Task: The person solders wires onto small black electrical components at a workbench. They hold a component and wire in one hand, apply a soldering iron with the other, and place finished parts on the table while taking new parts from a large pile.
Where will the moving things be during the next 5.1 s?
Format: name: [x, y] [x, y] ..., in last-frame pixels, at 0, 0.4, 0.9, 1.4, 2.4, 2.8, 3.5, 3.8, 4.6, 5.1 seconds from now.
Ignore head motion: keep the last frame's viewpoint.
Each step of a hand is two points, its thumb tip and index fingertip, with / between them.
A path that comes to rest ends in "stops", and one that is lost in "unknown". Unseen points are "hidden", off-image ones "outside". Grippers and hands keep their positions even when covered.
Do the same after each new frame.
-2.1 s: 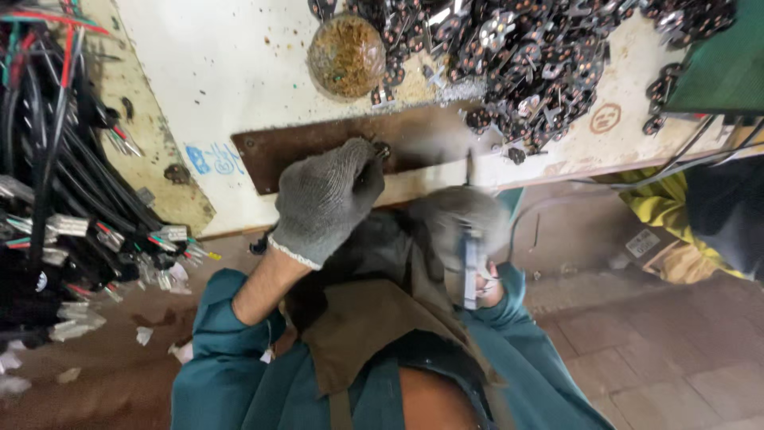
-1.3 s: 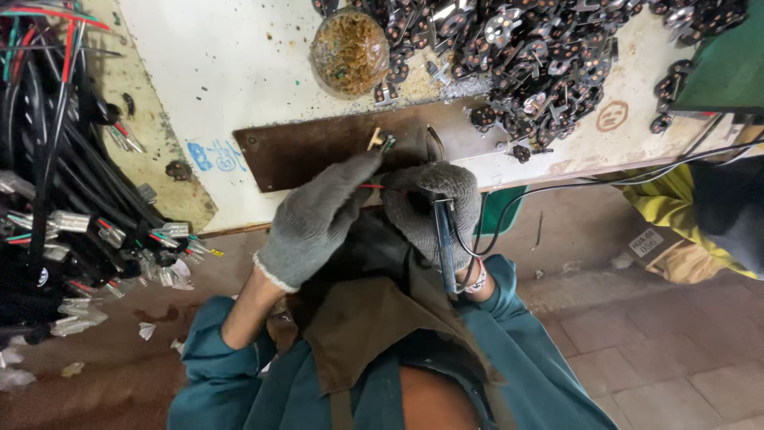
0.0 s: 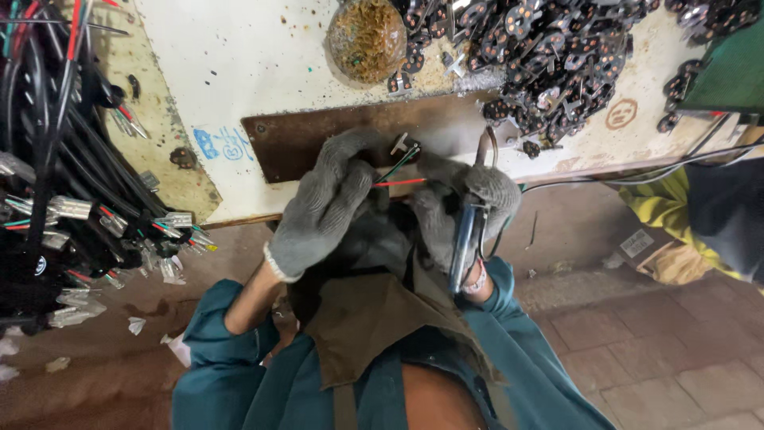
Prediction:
blue-handled soldering iron: [473, 213] [397, 277] [406, 276] [478, 238] [470, 228] [471, 218] [465, 188] [460, 203] [472, 181] [468, 209]
black cable with red and green wires: [358, 191] [215, 234] [238, 210] [356, 238] [351, 211] [370, 194] [372, 198] [366, 201] [302, 213] [296, 208]
small round black component: [407, 147] hidden hidden hidden [359, 149] [383, 140] [407, 145] [411, 144] [424, 139] [413, 132]
left hand: [366, 176]/[369, 138] [155, 208]/[164, 162] [229, 205]/[274, 169] [358, 255]/[365, 235] [375, 217]/[376, 205] [393, 185]/[391, 185] [403, 200]/[400, 197] [398, 185]/[400, 171] [410, 152]/[405, 140] [406, 146]/[402, 132]
right hand: [413, 191]/[430, 172] [356, 281]/[357, 261] [365, 288]/[383, 247] [418, 219]/[420, 214] [403, 215]/[417, 202] [414, 188]/[429, 180] [428, 172]/[449, 157] [422, 177]/[443, 168] [418, 159]/[442, 135] [439, 198]/[442, 181]

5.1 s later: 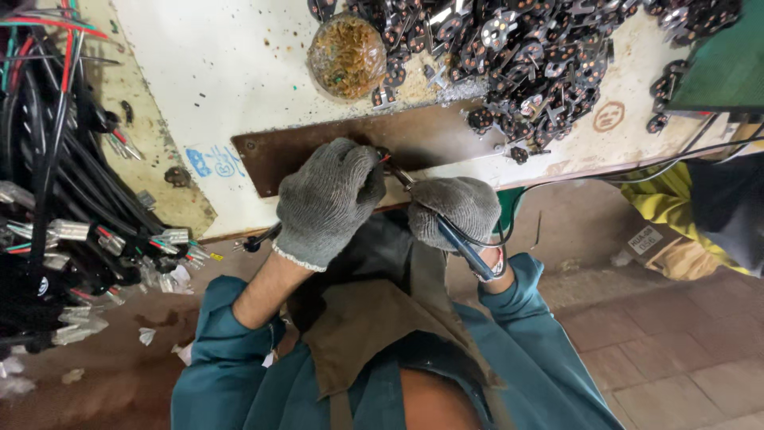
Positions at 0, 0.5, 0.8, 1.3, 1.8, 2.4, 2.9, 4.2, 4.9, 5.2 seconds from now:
blue-handled soldering iron: [443, 221] [424, 222] [431, 233] [428, 221] [429, 218] [471, 138] [430, 197] [423, 194] [461, 230] [449, 247]
black cable with red and green wires: [275, 231] [269, 223] [273, 238] [275, 221] [276, 223] [242, 234] [239, 252] [272, 236] hidden hidden
small round black component: [381, 155] [376, 149] [378, 164] [378, 147] [383, 150] [347, 151] [346, 169] hidden hidden hidden
black cable with red and green wires: [51, 153] [51, 153] [51, 153] [51, 153] [51, 153] [51, 153] [51, 153] [51, 153] [225, 205] [285, 223]
small round black component: hidden hidden hidden hidden hidden hidden [408, 157] hidden [402, 179] [395, 193]
left hand: [376, 168]/[370, 156] [372, 174]/[369, 161] [374, 181]/[370, 172] [377, 171]/[371, 160] [380, 172]/[372, 164] [343, 166]/[336, 162] [341, 186]/[333, 182] [366, 200]/[360, 170] [129, 222]/[26, 204] [122, 287]/[69, 270]
right hand: [415, 212]/[416, 195] [406, 221]/[403, 200] [408, 229]/[407, 203] [404, 212]/[403, 202] [407, 211]/[407, 197] [448, 122]/[457, 113] [389, 175]/[417, 163] [401, 179]/[413, 164] [422, 202]/[449, 205] [429, 221]/[448, 215]

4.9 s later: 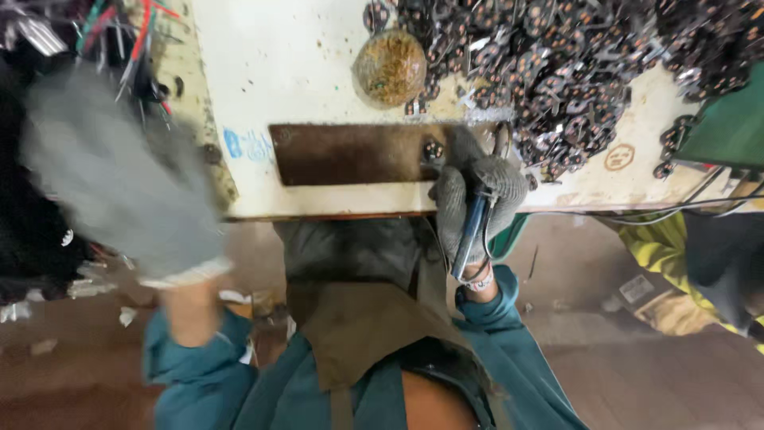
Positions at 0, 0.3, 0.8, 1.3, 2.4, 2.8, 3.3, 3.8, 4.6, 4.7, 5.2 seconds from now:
blue-handled soldering iron: [481, 203] [468, 218] [511, 239] [466, 223] [470, 247] [463, 229] [483, 216] [466, 195] [446, 231] [442, 231] [448, 233]
black cable with red and green wires: [257, 164] [308, 192] [384, 233] [366, 210] [369, 213] [359, 209] [342, 183] [344, 182] [274, 229] [280, 223] [279, 218]
small round black component: [432, 152] [423, 164] [430, 150] [430, 150] [430, 150] [430, 150] [430, 150] [425, 150] [405, 153] stops
left hand: [198, 131]/[121, 91] [170, 199]/[126, 174] [385, 247]/[389, 227] [388, 209]/[386, 198] [397, 214]/[395, 189] [387, 215]/[392, 197] [377, 155]/[371, 146] [387, 164]/[378, 158] [394, 167]/[387, 160] [400, 165]/[392, 157] [402, 174]/[400, 160]
right hand: [448, 175]/[473, 178] [452, 191]/[472, 187] [464, 203]/[469, 191] [420, 209]/[440, 192] [412, 210]/[426, 208] [404, 217]/[423, 203] [435, 180]/[447, 171] [435, 170]/[464, 160] [424, 211]/[433, 197] [420, 217]/[427, 201] [423, 209]/[428, 200]

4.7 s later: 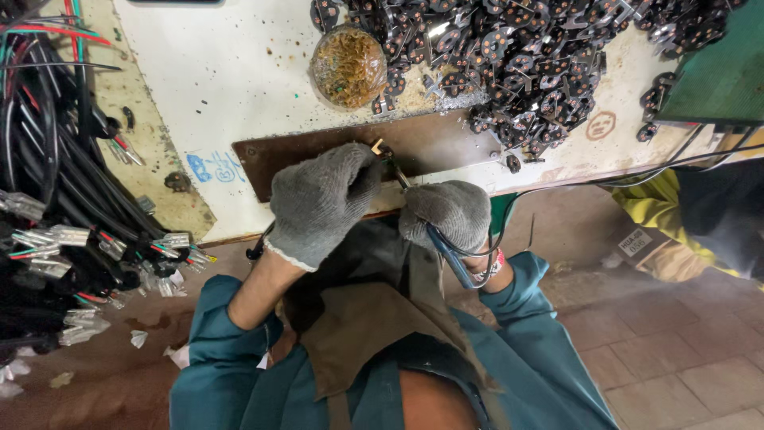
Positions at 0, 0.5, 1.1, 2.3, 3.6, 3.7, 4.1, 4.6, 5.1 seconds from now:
blue-handled soldering iron: [430, 227] [436, 229] [427, 224] [482, 230] [433, 218] [444, 212] [447, 208] [442, 221] [457, 204]
black cable with red and green wires: [265, 238] [266, 236] [265, 228] [263, 234] [358, 191] [358, 206] [341, 194] [350, 200] [351, 204]
left hand: [377, 168]/[368, 161] [381, 176]/[376, 163] [377, 169]/[371, 161] [372, 171]/[366, 171] [382, 186]/[358, 167] [375, 206]/[367, 184] [361, 195]/[358, 187] [369, 200]/[365, 190] [377, 207]/[375, 196]
right hand: [406, 215]/[411, 199] [407, 207]/[411, 199] [400, 221]/[408, 205] [429, 197]/[438, 192] [388, 201]/[391, 193] [389, 199]/[394, 192] [385, 196]/[390, 186] [383, 202]/[389, 193] [395, 196]/[418, 179]

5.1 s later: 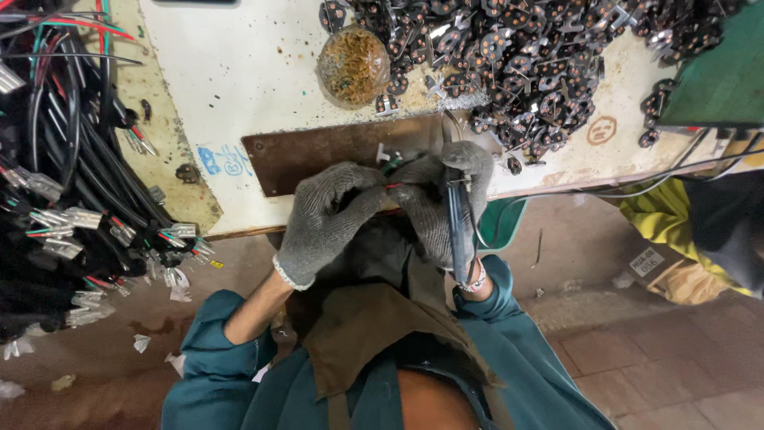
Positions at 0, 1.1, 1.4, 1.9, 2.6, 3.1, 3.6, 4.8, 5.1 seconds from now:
blue-handled soldering iron: [456, 198] [430, 200] [430, 201] [428, 199] [437, 229] [427, 229] [432, 226] [420, 227] [422, 224]
black cable with red and green wires: [352, 197] [349, 213] [349, 198] [272, 231] [267, 226] [273, 228] stops
small round black component: [389, 156] [376, 168] [377, 164] [383, 160] [378, 160] stops
left hand: [377, 201]/[376, 190] [376, 212]/[371, 204] [370, 190]/[364, 179] [372, 174]/[367, 165] [369, 172]/[363, 164] [372, 175]/[367, 161] [372, 178]/[369, 161] [371, 177]/[366, 161] [369, 172]/[367, 160]
right hand: [395, 190]/[418, 172] [384, 182]/[407, 167] [394, 181]/[409, 173] [385, 185]/[393, 160] [410, 215]/[411, 200] [403, 224]/[405, 203] [408, 212]/[410, 199] [398, 224]/[400, 206] [399, 223]/[403, 203]

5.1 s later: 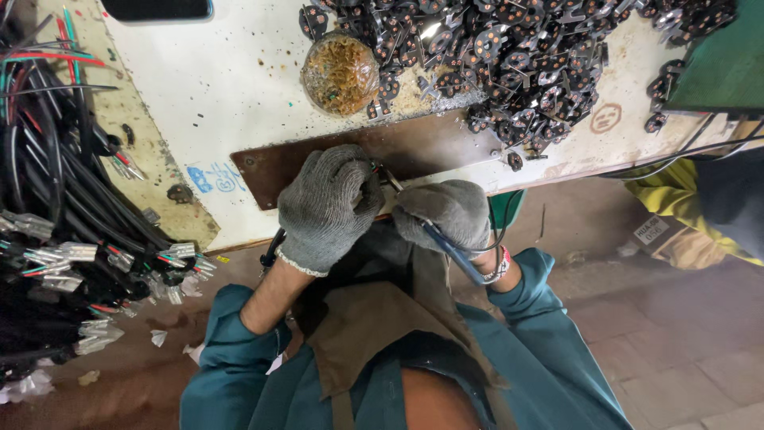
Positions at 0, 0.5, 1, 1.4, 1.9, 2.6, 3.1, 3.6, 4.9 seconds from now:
blue-handled soldering iron: [426, 225] [428, 225] [466, 202] [452, 201] [459, 214] [439, 204] [400, 246] [472, 186] [470, 184]
black cable with red and green wires: [278, 240] [277, 241] [249, 246] [245, 247] [246, 250] [260, 247] [263, 258] [257, 250] [258, 249]
small round black component: [375, 166] [378, 169] [342, 169] [345, 168] [344, 167] [361, 176] stops
small round black component: hidden hidden hidden [406, 153] [398, 162] [396, 165] hidden hidden hidden
left hand: [370, 178]/[366, 168] [369, 177]/[365, 173] [336, 173]/[331, 170] [338, 177]/[330, 171] [336, 177]/[331, 171] [358, 185]/[348, 181] [367, 199]/[351, 177] [354, 185]/[347, 182] [357, 186]/[349, 181]
right hand: [402, 224]/[406, 205] [401, 217]/[404, 205] [448, 186]/[451, 179] [423, 163]/[426, 153] [424, 190]/[433, 158] [395, 183]/[424, 172] [403, 212]/[401, 196] [431, 140]/[455, 133] [439, 143]/[466, 149]

